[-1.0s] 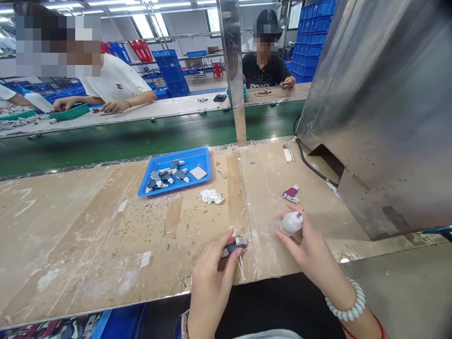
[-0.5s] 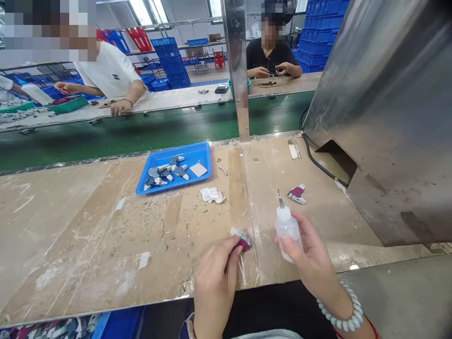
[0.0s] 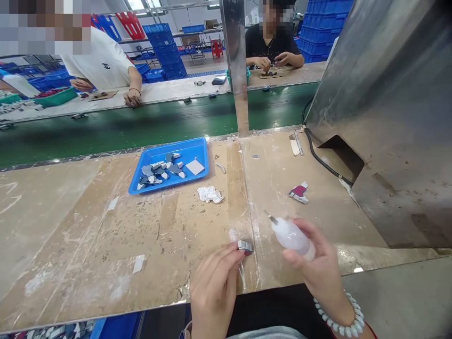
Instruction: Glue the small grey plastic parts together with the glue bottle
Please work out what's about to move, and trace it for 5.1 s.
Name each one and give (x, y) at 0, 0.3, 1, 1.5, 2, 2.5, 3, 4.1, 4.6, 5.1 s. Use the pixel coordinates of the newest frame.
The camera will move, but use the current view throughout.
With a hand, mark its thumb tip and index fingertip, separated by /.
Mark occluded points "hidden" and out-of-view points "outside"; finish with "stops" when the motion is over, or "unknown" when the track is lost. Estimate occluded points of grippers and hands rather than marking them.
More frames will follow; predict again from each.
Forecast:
translucent glue bottle: (294, 238) (309, 239) (300, 249) (294, 251) (294, 251) (316, 240) (311, 242) (299, 249) stops
small grey, white and maroon plastic part: (244, 248) (246, 250) (246, 251) (246, 252) (247, 252) (255, 267) (256, 263) (254, 256) stops
left hand: (237, 260)/(245, 255) (235, 266)/(249, 264) (236, 266)/(250, 266) (237, 266)/(249, 266) (237, 267)/(249, 268) (245, 278)/(256, 280) (253, 269)/(257, 271) (245, 256)/(249, 267) stops
right hand: (279, 248)/(289, 227) (307, 240)/(309, 227) (292, 254)/(294, 237) (282, 260)/(287, 241) (283, 257)/(287, 240) (315, 233)/(310, 228) (302, 237)/(302, 230) (283, 254)/(288, 242) (282, 252)/(287, 241) (284, 251)/(292, 239)

